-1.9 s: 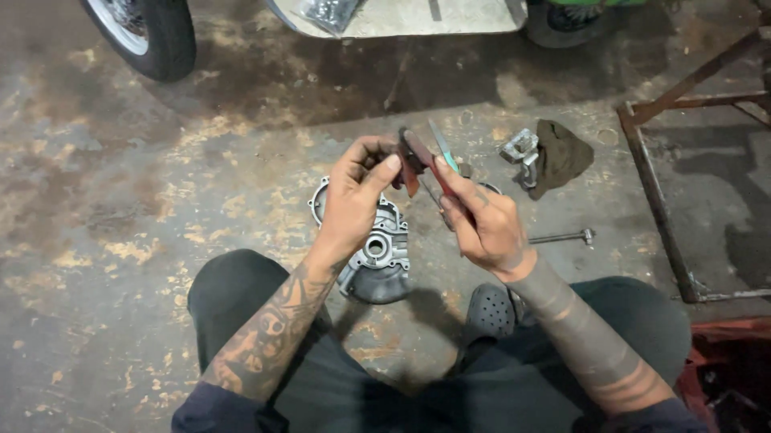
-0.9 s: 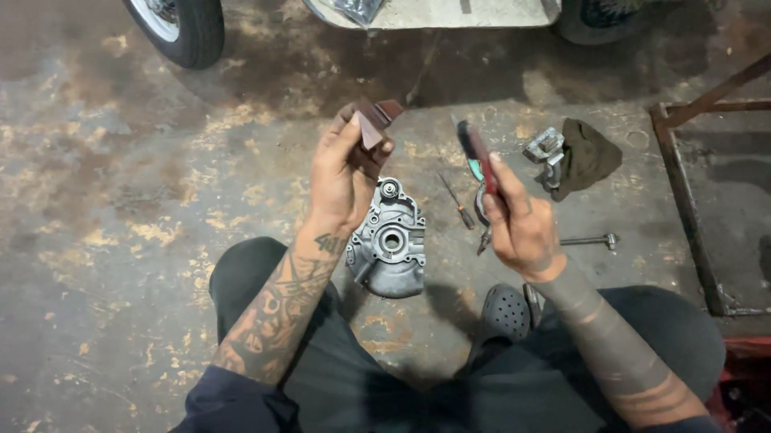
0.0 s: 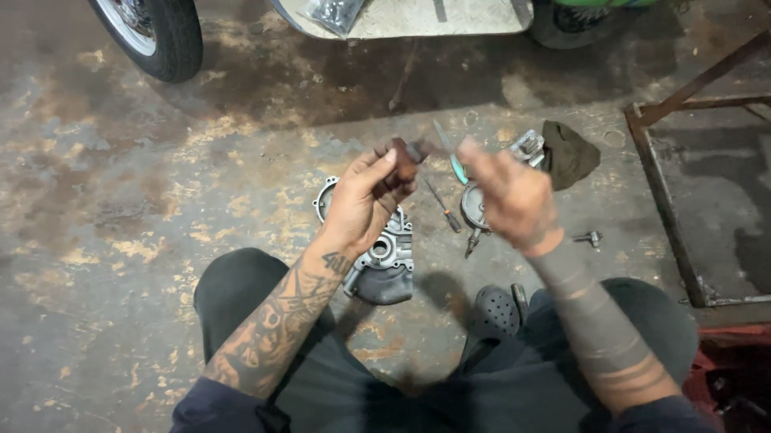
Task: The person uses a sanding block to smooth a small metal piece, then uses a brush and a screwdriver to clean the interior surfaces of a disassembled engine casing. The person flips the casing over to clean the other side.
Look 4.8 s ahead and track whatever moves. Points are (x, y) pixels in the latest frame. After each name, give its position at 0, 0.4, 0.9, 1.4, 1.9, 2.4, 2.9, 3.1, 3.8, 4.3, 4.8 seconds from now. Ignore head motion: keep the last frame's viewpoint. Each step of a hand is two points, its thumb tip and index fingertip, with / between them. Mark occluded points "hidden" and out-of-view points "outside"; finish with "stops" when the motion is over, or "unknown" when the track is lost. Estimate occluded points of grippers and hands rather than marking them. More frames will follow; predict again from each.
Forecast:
small reddish-brown metal piece: (406, 158) (402, 154) (413, 163) (414, 152) (403, 130) (422, 151) (432, 166) (446, 177) (417, 157) (413, 146) (413, 137)
red-handled brush: (460, 159) (435, 174) (432, 175) (439, 177) (458, 176) (478, 157) (503, 138) (458, 152) (454, 165) (449, 167) (446, 165)
left hand: (390, 152)/(397, 153) (381, 150)/(377, 146) (398, 159)/(392, 152) (412, 167)/(413, 157) (386, 151)/(386, 143) (393, 175)/(400, 175) (405, 185)/(413, 184) (422, 198)/(428, 201) (417, 174)/(418, 148) (413, 164)/(413, 147) (410, 159)/(412, 138)
right hand: (485, 170)/(464, 145) (447, 207)/(434, 166) (443, 198)/(426, 161) (449, 206)/(432, 159) (478, 202)/(464, 162) (488, 174)/(473, 146) (504, 152)/(490, 148) (448, 173)/(437, 169) (462, 175)/(459, 146) (454, 185)/(456, 173) (451, 186)/(454, 174)

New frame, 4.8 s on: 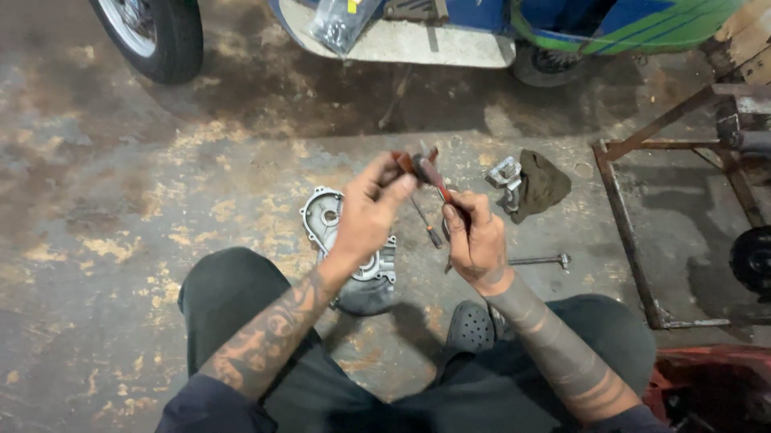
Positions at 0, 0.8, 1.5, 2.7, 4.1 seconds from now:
small reddish-brown metal piece: (410, 162) (363, 132) (413, 199) (432, 286) (432, 286)
red-handled brush: (442, 190) (470, 175) (423, 177) (436, 272) (371, 231)
left hand: (413, 181)/(415, 162) (373, 149)/(369, 126) (381, 233)/(410, 194) (341, 254)/(342, 247) (343, 236)/(336, 212)
right hand: (447, 209)/(450, 199) (475, 189)/(473, 177) (421, 194)/(419, 196) (433, 281)/(436, 278) (385, 247)/(365, 225)

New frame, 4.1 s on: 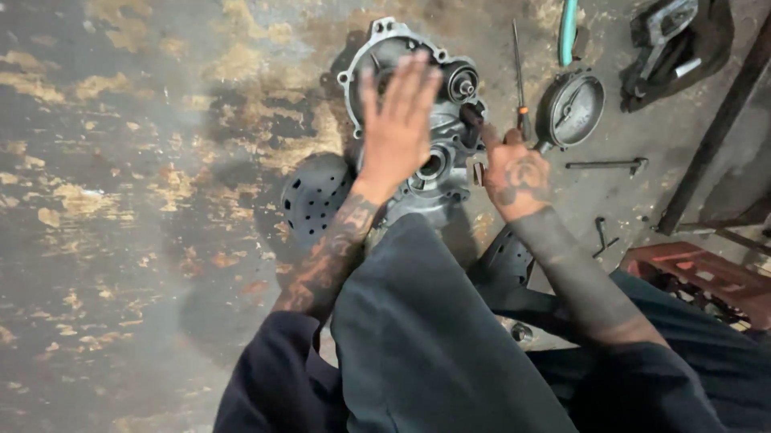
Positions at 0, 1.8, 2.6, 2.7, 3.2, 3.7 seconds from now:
left hand: (421, 110)/(432, 69) (430, 133)/(442, 84) (431, 134)/(431, 104) (433, 135)/(433, 103) (432, 132)/(435, 99) (430, 134)/(436, 94)
right hand: (501, 166)/(477, 115) (489, 162)/(490, 151) (491, 150)/(491, 148) (498, 146)/(500, 143) (490, 144)/(505, 170) (517, 126)/(514, 112)

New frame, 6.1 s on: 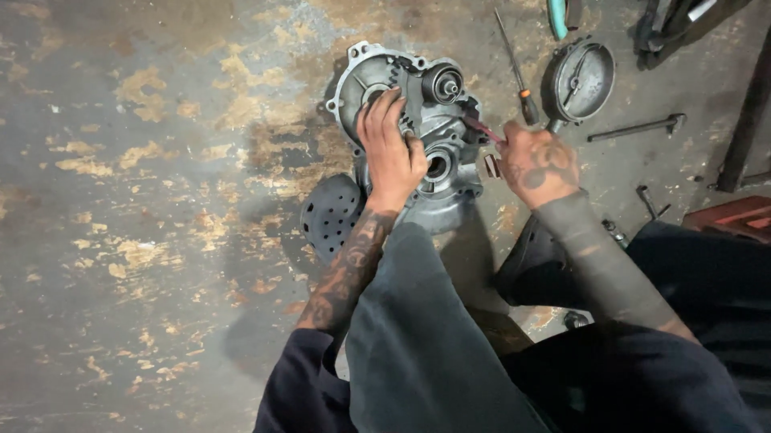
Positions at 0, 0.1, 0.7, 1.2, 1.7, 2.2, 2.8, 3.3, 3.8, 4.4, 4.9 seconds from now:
red-handled brush: (492, 136) (483, 130) (446, 147) (449, 146) (426, 161) (414, 168) (432, 145) (417, 149) (387, 177) (395, 149) (438, 128)
left hand: (408, 135)/(403, 96) (409, 137)/(404, 98) (397, 136)/(398, 105) (390, 151)/(385, 113) (378, 147)/(380, 107) (337, 129)/(319, 106) (340, 140)/(313, 119) (331, 147)/(318, 122) (327, 148)/(318, 120) (326, 148)/(319, 119) (336, 145)/(322, 117)
right hand: (530, 130)/(534, 126) (504, 136)/(500, 121) (454, 154)/(459, 144) (460, 152)/(458, 147) (446, 160)/(451, 154) (433, 173)/(430, 164) (447, 147)/(452, 141) (434, 158)/(443, 154) (397, 197)/(400, 188) (409, 164)/(415, 163) (456, 156)/(459, 148)

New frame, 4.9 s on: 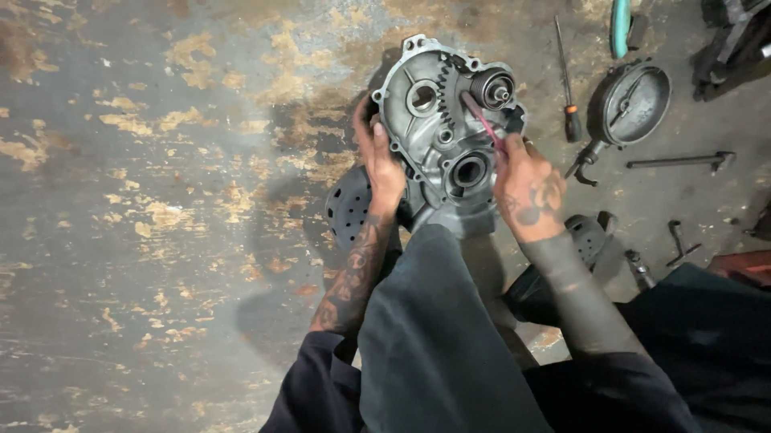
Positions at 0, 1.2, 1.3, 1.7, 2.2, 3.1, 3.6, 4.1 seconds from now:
red-handled brush: (487, 126) (424, 173) (438, 166) (403, 148) (411, 147) (447, 196) (426, 185) (426, 189)
right hand: (500, 158)/(504, 151) (436, 194)/(441, 186) (447, 186)/(448, 177) (415, 182)/(413, 164) (421, 169)/(417, 159) (468, 227)/(460, 203) (440, 207)/(439, 204) (433, 209)/(429, 202)

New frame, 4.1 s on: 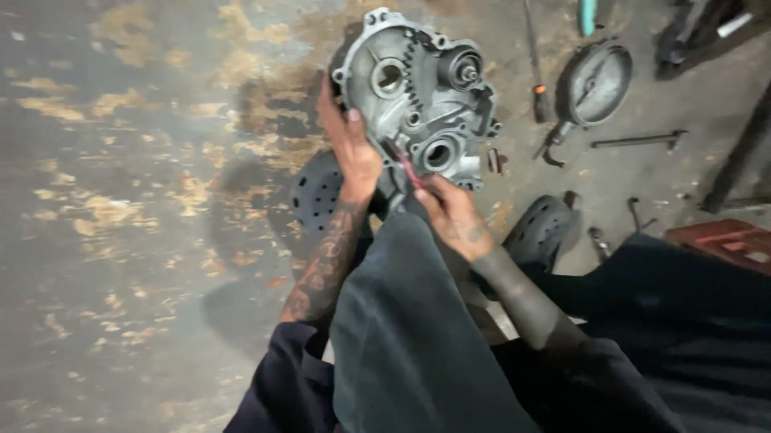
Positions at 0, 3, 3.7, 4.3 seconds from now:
red-handled brush: (411, 174) (461, 126) (465, 121) (432, 116)
left hand: (356, 110)/(334, 72) (393, 105)/(359, 72) (396, 106)/(363, 70) (399, 104)/(366, 69)
right hand: (418, 195)/(414, 188) (493, 158)/(484, 139) (503, 142)/(489, 121) (445, 147)/(449, 141)

